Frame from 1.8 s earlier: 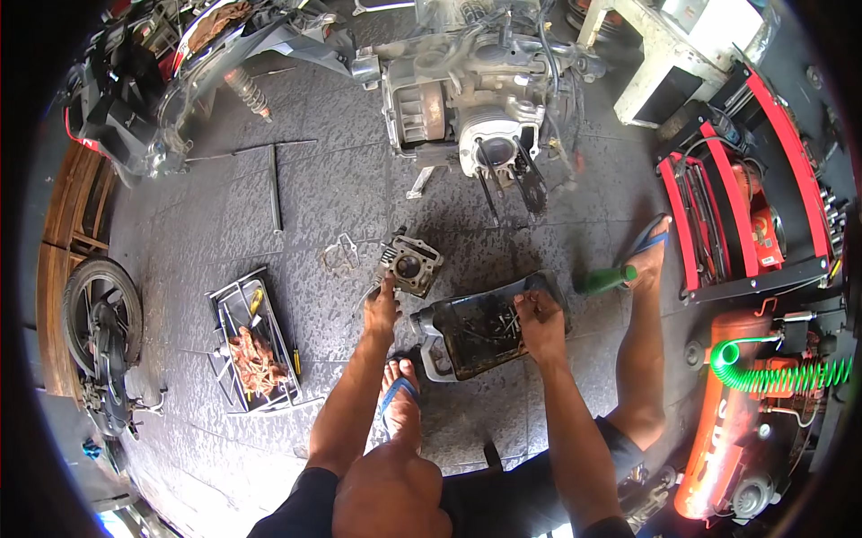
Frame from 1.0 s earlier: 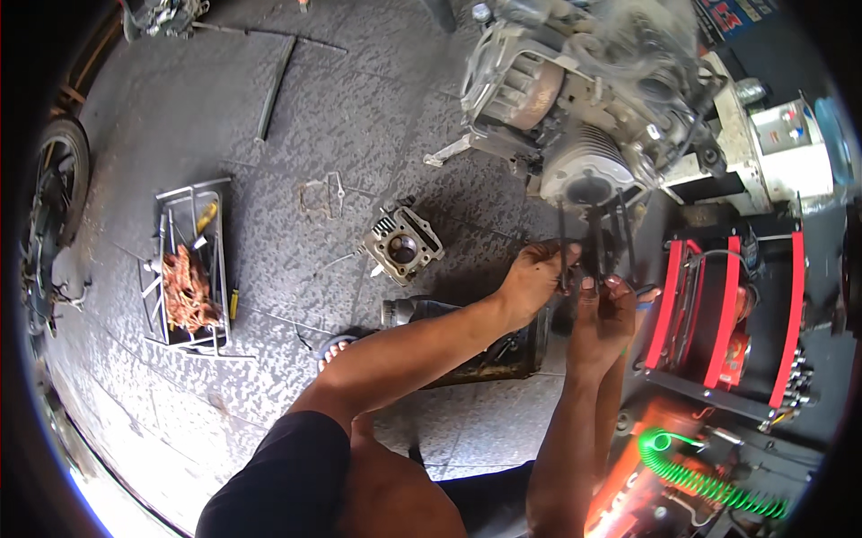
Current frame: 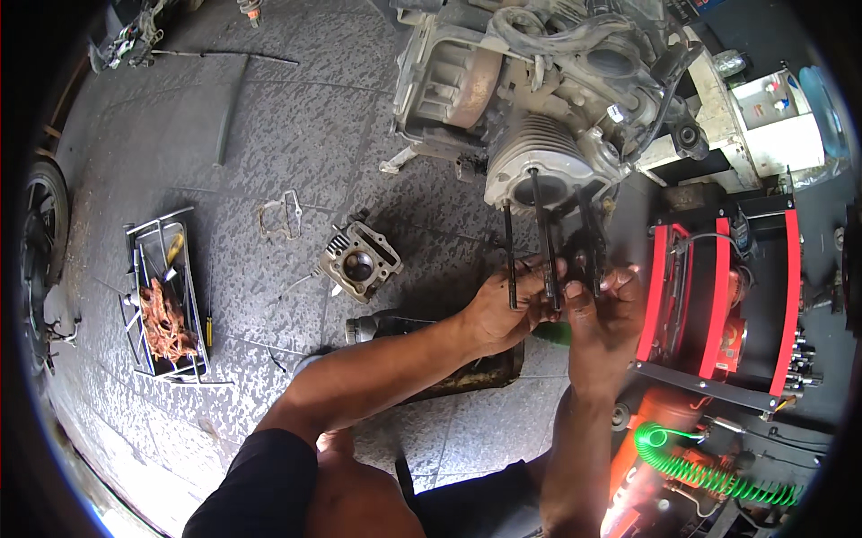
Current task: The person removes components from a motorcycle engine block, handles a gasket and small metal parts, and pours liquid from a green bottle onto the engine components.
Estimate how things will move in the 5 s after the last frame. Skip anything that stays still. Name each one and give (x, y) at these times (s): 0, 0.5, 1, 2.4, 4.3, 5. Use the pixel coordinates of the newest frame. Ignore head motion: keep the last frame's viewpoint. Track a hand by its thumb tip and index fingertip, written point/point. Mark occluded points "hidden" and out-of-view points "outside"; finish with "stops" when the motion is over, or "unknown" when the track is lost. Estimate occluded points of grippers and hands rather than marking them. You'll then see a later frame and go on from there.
left hand: (552, 266)/(561, 269) (527, 251)/(532, 264) (452, 68)/(383, 56) (432, 97)/(400, 48) (454, 52)/(373, 39) (448, 89)/(403, 66)
right hand: (570, 286)/(596, 283) (573, 271)/(578, 283) (570, 273)/(584, 285) (569, 271)/(581, 283) (576, 266)/(582, 278) (565, 268)/(580, 282)

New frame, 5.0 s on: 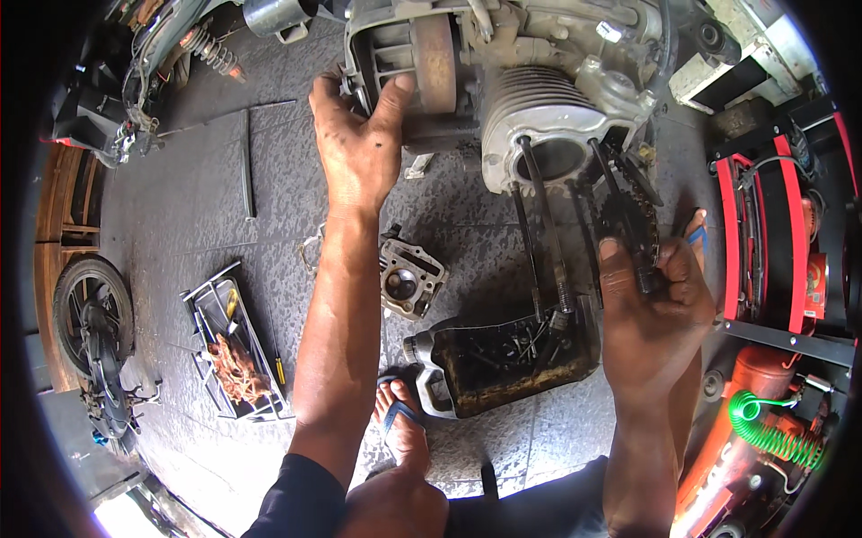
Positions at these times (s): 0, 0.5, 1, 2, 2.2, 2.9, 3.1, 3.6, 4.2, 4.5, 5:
rusty flywheel with cooling fan: (418, 65) (420, 68) (422, 67) (420, 64) (426, 83) (427, 90) (423, 86) (422, 77) (416, 69) stops
left hand: (413, 79)/(366, 74) (417, 86)/(364, 74) (413, 85)/(363, 72) (416, 62)/(356, 67) (417, 59)/(371, 60) (412, 42)/(367, 48) (386, 30)/(349, 50) (408, 53)/(347, 61) (399, 72)/(366, 66) (396, 60)/(367, 66) (390, 50)/(361, 67)
right hand: (609, 248)/(630, 263) (616, 250)/(632, 267) (613, 251)/(629, 260) (618, 251)/(635, 268) (618, 247)/(630, 258) (615, 246)/(632, 249) (611, 250)/(628, 246) (616, 251)/(632, 260) (625, 260)/(637, 244) (632, 265)/(644, 253) (629, 269)/(645, 271)

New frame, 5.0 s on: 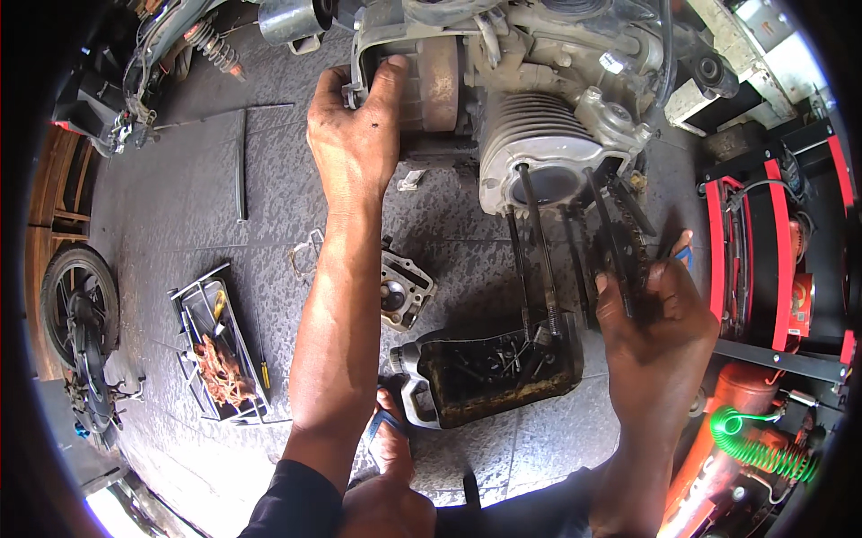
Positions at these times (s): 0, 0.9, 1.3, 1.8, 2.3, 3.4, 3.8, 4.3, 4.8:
dark cam sprocket with timing chain: (622, 261) (622, 256) (612, 263) (597, 267) stops
left hand: (395, 64)/(365, 78) (405, 80)/(370, 79) (403, 89)/(365, 82) (393, 142)/(334, 122) (377, 237)/(373, 221) (385, 323)/(378, 314) (376, 335)/(371, 325) (449, 382)/(445, 370) (396, 359)/(395, 351)
right hand: (615, 290)/(630, 293) (611, 288)/(630, 302) (602, 295)/(626, 302) (572, 290)/(594, 292) (571, 316)/(584, 303) (517, 382)/(517, 372) (550, 365)/(549, 357) (540, 376)/(541, 370) (533, 376)/(534, 370)

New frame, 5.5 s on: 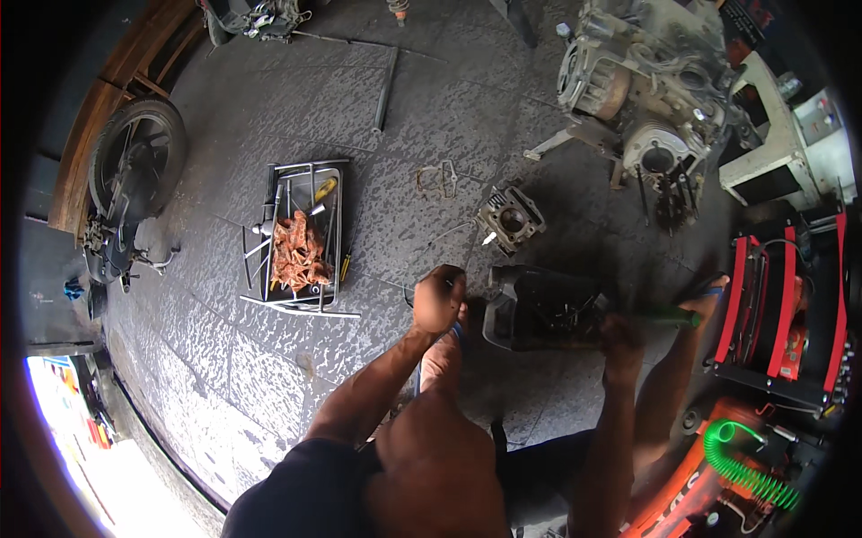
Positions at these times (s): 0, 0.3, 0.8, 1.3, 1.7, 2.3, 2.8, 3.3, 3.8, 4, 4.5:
thin metal cylinder gasket: (434, 180) (434, 180) (434, 180) (443, 180) (440, 183) (560, 218) (642, 319) (595, 294) (600, 285) (622, 274) (641, 306)
left hand: (461, 279)/(460, 276) (442, 278)/(442, 276) (393, 257)/(393, 257) (436, 198)/(432, 169) (430, 201)/(427, 166) (537, 200)/(526, 205) (630, 295)/(613, 296) (572, 273)/(567, 283) (587, 261)/(581, 273) (607, 253)/(596, 269) (629, 289)/(629, 302)
right hand: (611, 324)/(611, 318) (656, 331)/(656, 324) (594, 311)/(589, 314) (587, 320)/(581, 320) (564, 313)/(560, 307) (562, 260)/(547, 262) (629, 313)/(619, 319) (576, 305)/(567, 305) (602, 311)/(587, 316) (584, 299)/(576, 305) (633, 312)/(624, 313)

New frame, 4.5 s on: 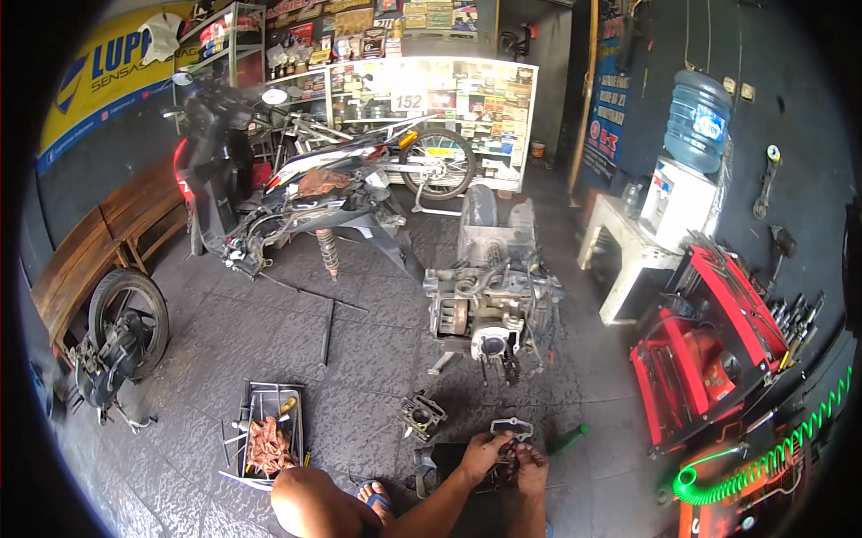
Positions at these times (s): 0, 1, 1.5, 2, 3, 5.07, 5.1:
thin metal cylinder gasket: (512, 434) (489, 436) (491, 421) (579, 351) hidden (641, 306) (640, 308)
left hand: (508, 431)/(515, 439) (479, 424)/(508, 428) (481, 408)/(508, 407) (579, 340)/(589, 337) (540, 337)/(528, 339) (605, 354)/(584, 357) (605, 357)/(583, 359)
right hand: (519, 444)/(515, 448) (518, 452)/(517, 463) (545, 414)/(543, 420) (610, 381)/(612, 383) (741, 370)/(741, 382) (727, 260)/(728, 256) (728, 258)/(729, 253)

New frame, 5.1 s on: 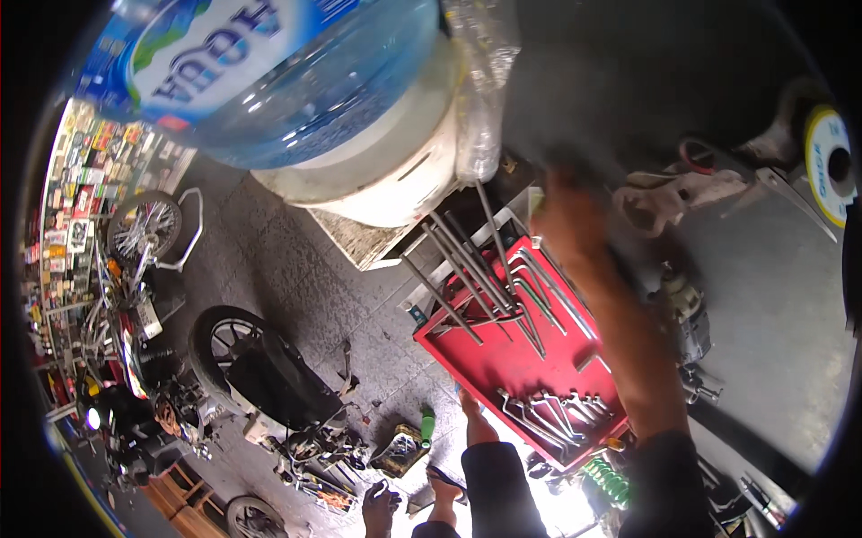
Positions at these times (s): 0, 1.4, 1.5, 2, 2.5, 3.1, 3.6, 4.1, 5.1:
thin metal cylinder gasket: (384, 492) (407, 494) (411, 494) (424, 497) stops
left hand: (388, 493)/(380, 481) (406, 494)/(402, 482) (411, 492)/(410, 484) (423, 497)/(422, 492) (426, 503)/(424, 497) (429, 502)/(429, 498) stops
right hand: (550, 199)/(555, 173) (576, 209)/(580, 208) (576, 209)/(580, 207) (582, 199)/(581, 195) (584, 187)/(582, 186) (589, 188)/(589, 185) (591, 189)/(595, 181) (600, 192)/(596, 188) (569, 176)/(565, 165)

